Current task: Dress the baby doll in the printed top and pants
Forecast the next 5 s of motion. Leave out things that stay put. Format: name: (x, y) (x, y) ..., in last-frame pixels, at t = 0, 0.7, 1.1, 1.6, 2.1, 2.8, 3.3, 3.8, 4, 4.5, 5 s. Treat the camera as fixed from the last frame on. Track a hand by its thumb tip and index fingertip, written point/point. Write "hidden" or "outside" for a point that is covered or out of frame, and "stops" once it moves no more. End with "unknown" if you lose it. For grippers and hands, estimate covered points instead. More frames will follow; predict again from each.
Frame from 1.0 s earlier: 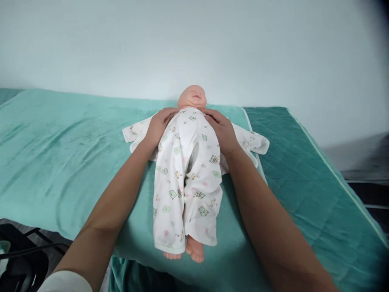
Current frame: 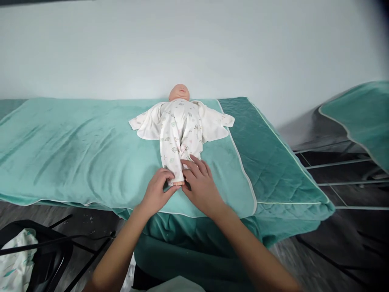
white printed baby top: (208, 123) (208, 123) (208, 123) (208, 123) (208, 123) (208, 118) (210, 117) (208, 118) (208, 119) (206, 125) (193, 109)
left hand: (178, 187)/(174, 181) (163, 184)/(166, 181) (196, 180)/(199, 174) (190, 186)/(194, 186) (160, 148)/(164, 141) (174, 140)/(174, 131) (169, 141)/(169, 140) (163, 143)/(166, 147) (156, 136)/(159, 136) (144, 138)/(146, 134) (143, 135)/(137, 132)
right hand: (184, 181)/(179, 176) (201, 179)/(196, 173) (200, 174)/(198, 175) (204, 188)/(201, 188) (201, 149)/(195, 146) (193, 146)/(192, 145) (195, 144)/(195, 144) (197, 149)/(193, 148) (208, 140)/(205, 140) (215, 129)/(219, 129) (195, 128)/(195, 128)

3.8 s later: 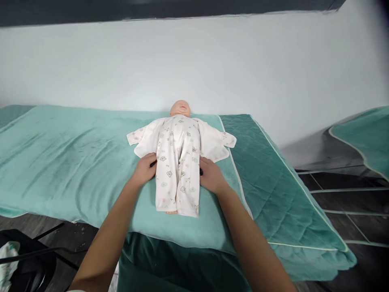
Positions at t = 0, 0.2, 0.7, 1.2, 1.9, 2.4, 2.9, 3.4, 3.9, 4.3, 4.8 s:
white printed baby top: (207, 140) (206, 141) (205, 144) (191, 130) (181, 136) (178, 129) (181, 139) stops
left hand: (159, 161)/(162, 165) (152, 153)/(156, 153) (141, 153)/(143, 149) (140, 150)/(134, 146) (144, 146)/(144, 153) (181, 145)/(176, 151) (179, 116)/(180, 116) (176, 116)/(178, 117) (176, 114)/(178, 115) (178, 114)/(180, 115) (179, 116)/(180, 117)
right hand: (195, 170)/(191, 168) (207, 161)/(204, 160) (215, 148)/(220, 148) (192, 150)/(192, 151) (185, 122)/(183, 123) (183, 123)/(183, 116) (186, 122)/(184, 117) (182, 118)/(177, 116) (182, 117)/(183, 119) (183, 115)/(182, 117) (185, 114)/(181, 116)

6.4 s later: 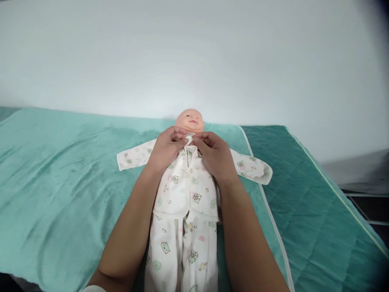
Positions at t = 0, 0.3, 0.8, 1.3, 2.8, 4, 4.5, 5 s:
left hand: (189, 139)/(188, 135) (189, 141)/(190, 136) (185, 138)/(191, 138) (186, 138)/(191, 139) (182, 141)/(187, 138) (189, 154)/(189, 158) (189, 155)/(190, 160) (191, 158)/(191, 161)
right hand: (194, 140)/(193, 140) (194, 141)/(193, 140) (201, 144)/(190, 143) (202, 144)/(191, 142) (189, 156)/(197, 158) (198, 161)/(195, 155) (190, 168)/(192, 156) (189, 169)/(191, 156)

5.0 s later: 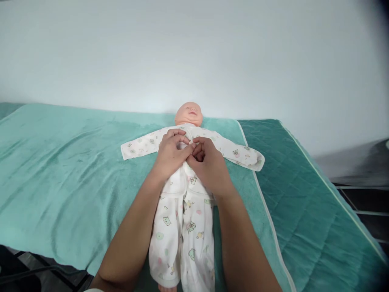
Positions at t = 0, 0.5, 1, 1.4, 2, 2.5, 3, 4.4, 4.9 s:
left hand: (191, 145)/(191, 147) (188, 147)/(191, 148) (188, 148)/(191, 147) (186, 145)/(194, 141) (185, 140)/(187, 144) (188, 161)/(186, 164) (185, 163)/(185, 165) (192, 163)/(189, 162) (192, 163)/(187, 162)
right hand: (189, 155)/(191, 144) (189, 155)/(191, 142) (188, 156)/(191, 140) (184, 155)/(193, 147) (190, 169)/(195, 165) (190, 160)/(195, 161) (190, 167)/(192, 162) stops

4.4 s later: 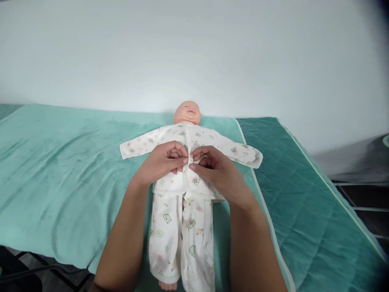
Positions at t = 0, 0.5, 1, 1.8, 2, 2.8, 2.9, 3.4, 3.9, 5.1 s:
left hand: (190, 160)/(187, 159) (190, 160)/(186, 160) (192, 160)/(188, 158) (190, 162)/(188, 156) (188, 165)/(187, 157) (186, 161)/(182, 161) (186, 161)/(183, 161) (178, 143)/(179, 144) (185, 139)/(192, 128) (184, 137)/(192, 132)
right hand: (191, 164)/(192, 158) (190, 165)/(190, 159) (188, 169)/(189, 160) (189, 163)/(186, 160) (192, 159)/(190, 157) (192, 159)/(193, 163) (191, 160)/(193, 164) (194, 156)/(197, 162) (188, 152)/(187, 138) (190, 131)/(188, 123)

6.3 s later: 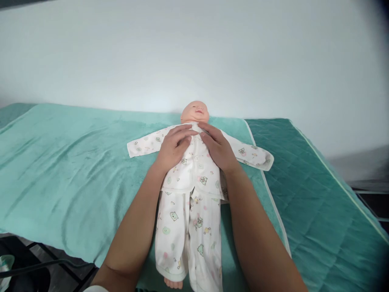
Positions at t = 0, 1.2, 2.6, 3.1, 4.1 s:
left hand: (189, 138)/(198, 135) (187, 140)/(197, 140) (131, 150)/(132, 141) (134, 144)/(133, 139) (125, 134)/(124, 131)
right hand: (202, 134)/(197, 125) (200, 137)/(197, 126) (261, 160)/(264, 156) (263, 157)/(269, 157) (268, 154)/(277, 146)

